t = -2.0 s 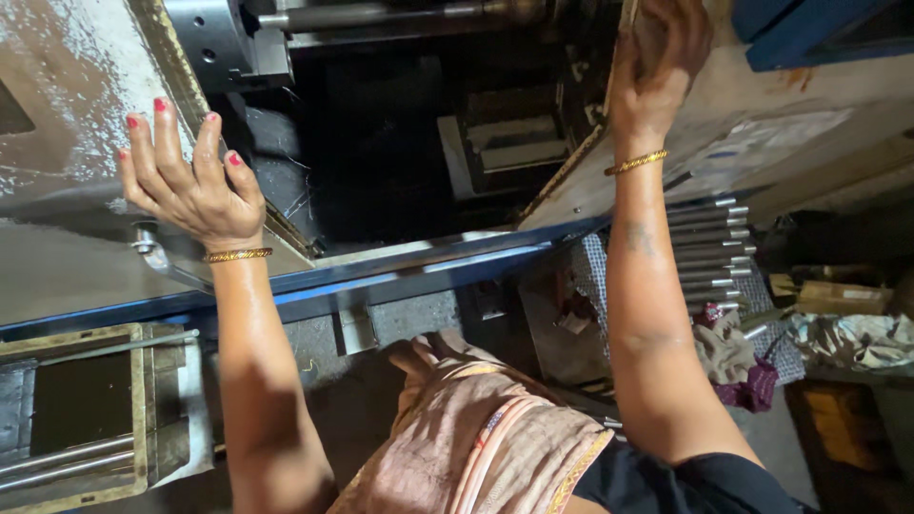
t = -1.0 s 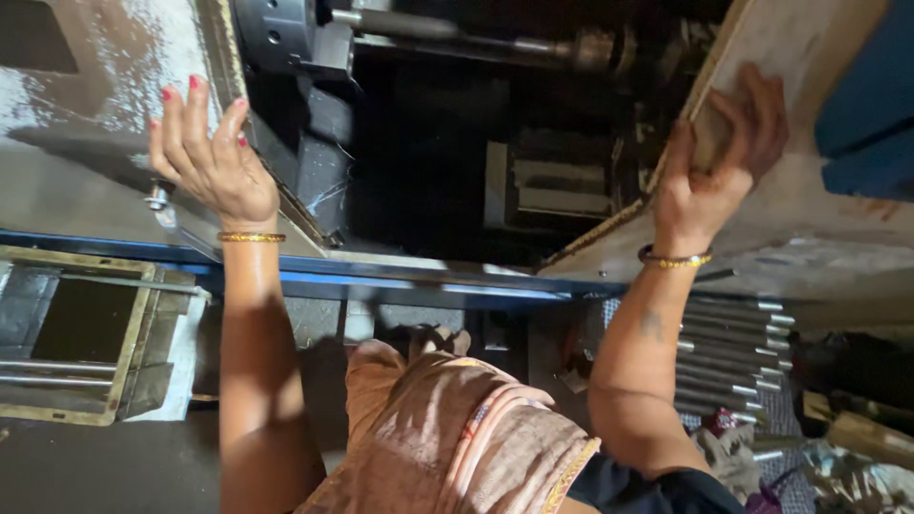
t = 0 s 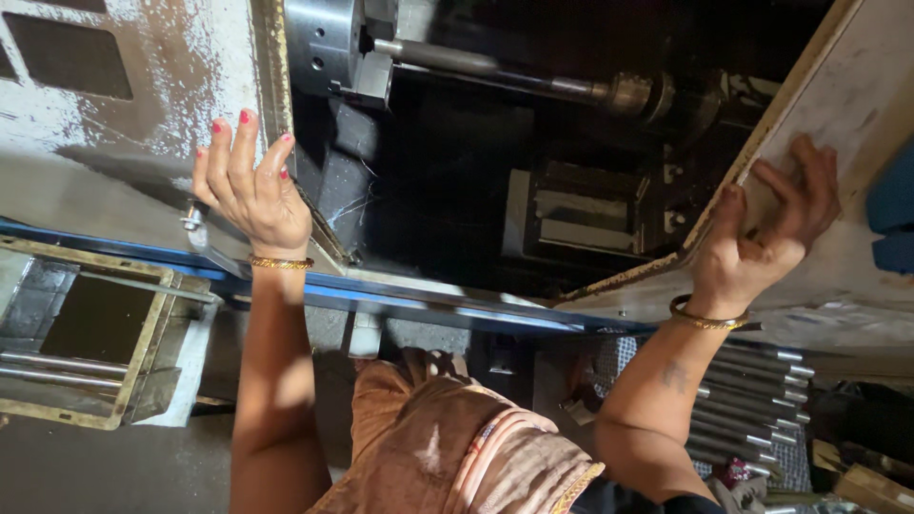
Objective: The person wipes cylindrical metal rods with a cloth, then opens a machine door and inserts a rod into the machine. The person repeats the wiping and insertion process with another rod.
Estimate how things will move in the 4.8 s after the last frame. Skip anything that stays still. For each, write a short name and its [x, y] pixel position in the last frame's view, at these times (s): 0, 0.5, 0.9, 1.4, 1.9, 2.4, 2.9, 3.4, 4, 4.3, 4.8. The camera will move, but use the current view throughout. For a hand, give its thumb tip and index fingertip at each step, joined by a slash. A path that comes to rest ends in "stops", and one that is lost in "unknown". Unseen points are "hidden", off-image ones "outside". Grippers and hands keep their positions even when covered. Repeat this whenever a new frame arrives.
sliding machine door with window grid and handle: [111, 136] [111, 136] [111, 136] [111, 136] [111, 136] [196, 171] [190, 167] [244, 139] [359, 146] [392, 151] [428, 158]
left hand: [284, 162]/[289, 135] [282, 161]/[289, 138] [286, 161]/[290, 135] [281, 169]/[286, 140] [255, 215]/[239, 180] [189, 236]/[188, 234] [199, 228]/[196, 229] [332, 252]/[325, 252] [479, 285]/[474, 282] [518, 294]/[512, 292] [554, 302]/[549, 298]
right hand: [734, 183]/[756, 166] [736, 182]/[754, 169] [729, 178]/[753, 170] [727, 186]/[753, 175] [903, 353]/outside outside [816, 330]/[842, 281] [735, 259]/[752, 238] [736, 252]/[751, 233] [736, 255]/[749, 233] [732, 260]/[740, 234]

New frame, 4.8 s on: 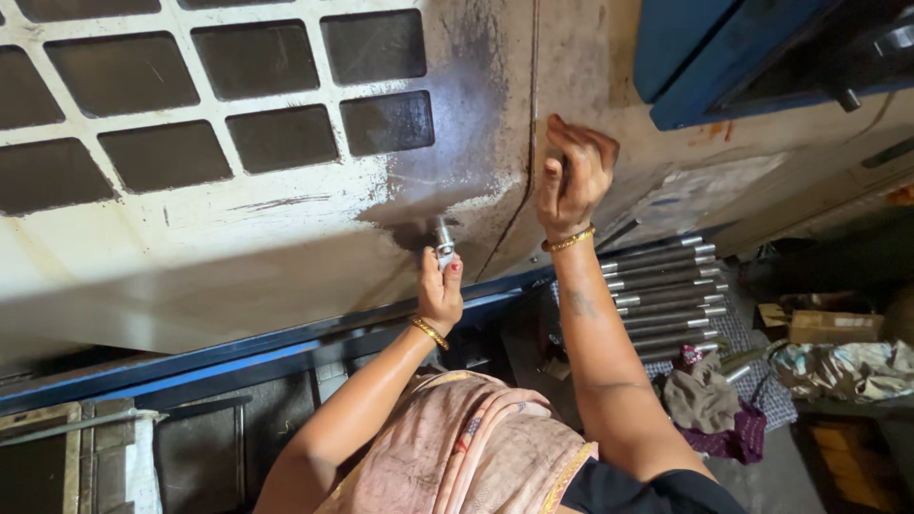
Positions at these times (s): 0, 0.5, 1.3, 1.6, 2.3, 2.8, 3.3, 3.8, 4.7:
sliding machine door with window grid and handle: [293, 178] [274, 197] [351, 271] stops
beige rag with pink patterned patch: [700, 391] [700, 391] [700, 391] [700, 403] [722, 357] [645, 318] [601, 366] [547, 356] [559, 376]
shiny cylindrical metal rod: [735, 374] [735, 374] [735, 374] [735, 374] [735, 374] [735, 374] [735, 374] [709, 417] [716, 425]
left hand: [456, 262]/[454, 261] [452, 268]/[450, 261] [457, 286]/[424, 258] [451, 280]/[402, 258] [481, 318]/[438, 319] [681, 367]/[680, 347] [682, 363]/[680, 348] [622, 361]/[614, 356] [635, 379]/[630, 376]
right hand: [549, 155]/[551, 132] [548, 179]/[560, 141] [567, 438]/[569, 416] [671, 410]/[693, 396] [856, 375]/[855, 369] [775, 371]/[761, 357] [691, 380]/[695, 343] [705, 403]/[707, 405] [705, 450]/[708, 458]

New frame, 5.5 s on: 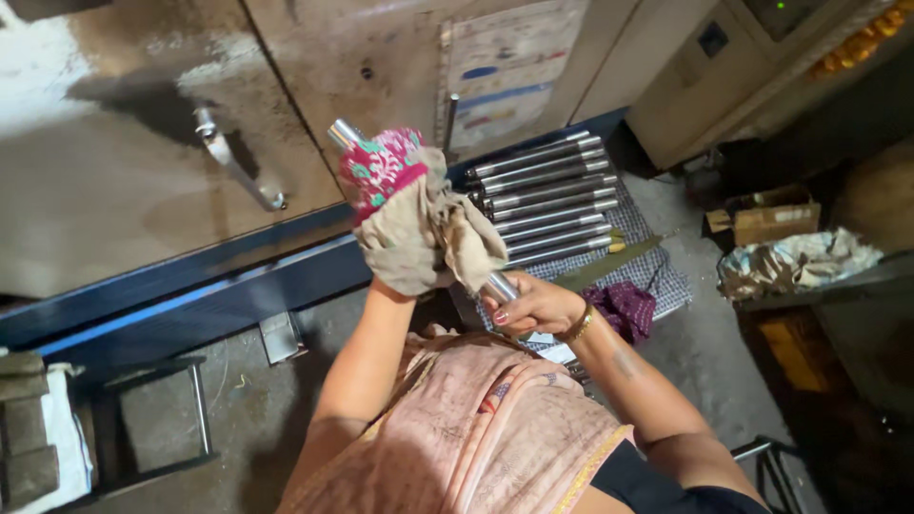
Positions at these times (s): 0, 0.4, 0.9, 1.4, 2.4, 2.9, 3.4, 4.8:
beige rag with pink patterned patch: [414, 214] [348, 194] [341, 196] [459, 256] [457, 265] [473, 267] [496, 243] [562, 309]
shiny cylindrical metal rod: [426, 217] [444, 246] [435, 235] [401, 192] [466, 199] [415, 241] [408, 240] [391, 231]
left hand: [403, 171]/[425, 151] [328, 149]/[353, 128] [344, 145]/[367, 125] [470, 231]/[483, 215] [422, 289]/[412, 287] [361, 201]/[382, 221] [352, 205]/[377, 231] [327, 194]/[339, 223]
right hand: [498, 320]/[495, 307] [494, 314]/[502, 298] [500, 297]/[510, 285] [501, 297]/[489, 248] [500, 264]/[526, 255] [478, 267]/[499, 251] [466, 309]/[476, 292] [555, 275]/[569, 248]

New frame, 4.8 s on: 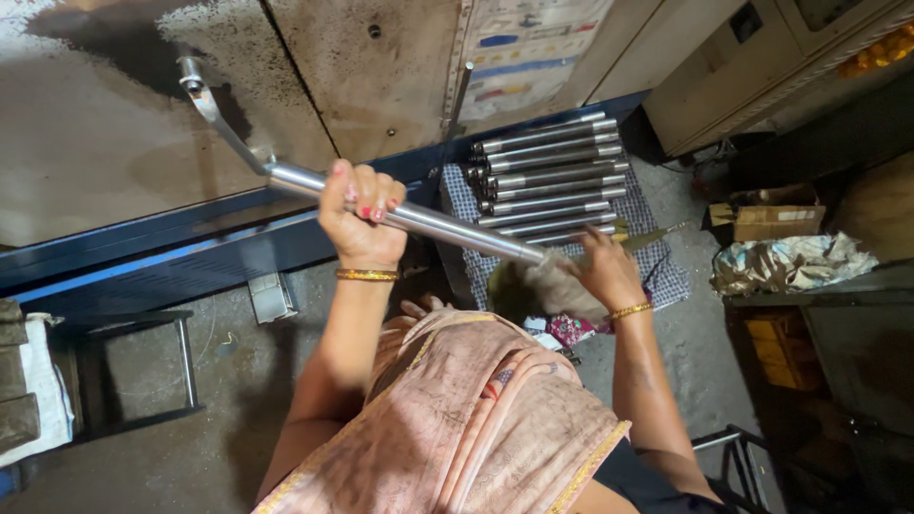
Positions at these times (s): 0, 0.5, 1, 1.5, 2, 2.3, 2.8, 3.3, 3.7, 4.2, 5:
shiny cylindrical metal rod: [410, 217] [429, 219] [445, 216] [445, 233] [406, 250] [358, 291] [245, 494] outside outside outside outside
left hand: [337, 164]/[348, 196] [420, 175]/[414, 176] [490, 239]/[482, 218] [412, 210]/[401, 189] [402, 233]/[391, 218] [355, 264]/[357, 247] [282, 412]/[270, 378] outside outside outside outside
right hand: [562, 263]/[578, 236] [483, 286]/[488, 264] [506, 274]/[520, 244] [523, 255]/[536, 239] [505, 248]/[508, 245] [462, 277]/[473, 262] [392, 387]/[399, 360] [311, 510]/[299, 471] outside outside outside

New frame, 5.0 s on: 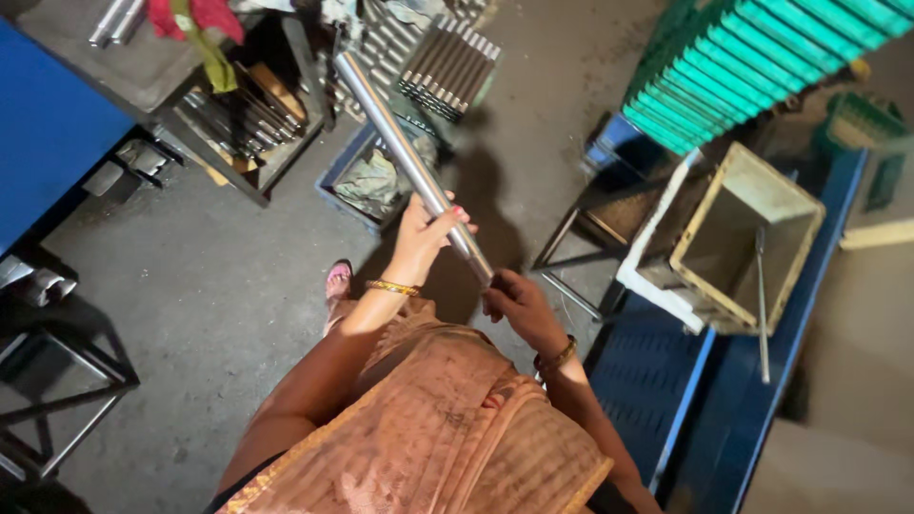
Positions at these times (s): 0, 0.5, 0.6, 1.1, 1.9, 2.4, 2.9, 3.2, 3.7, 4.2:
shiny cylindrical metal rod: [417, 171] [228, 53] [193, 26] outside outside outside hidden hidden hidden hidden
left hand: [453, 213]/[446, 197] [286, 105]/[283, 112] [257, 87]/[251, 93] [161, 13]/[151, 3] outside [340, 15]/[350, 12] [503, 202]/[523, 175] [572, 351]/[580, 373] outside outside
right hand: [486, 289]/[481, 288] [398, 168]/[389, 161] [368, 131]/[359, 127] [307, 79]/[305, 77] [317, 69]/[314, 67] [405, 30]/[377, 29] [562, 199]/[538, 173] [523, 357]/[569, 348] outside outside

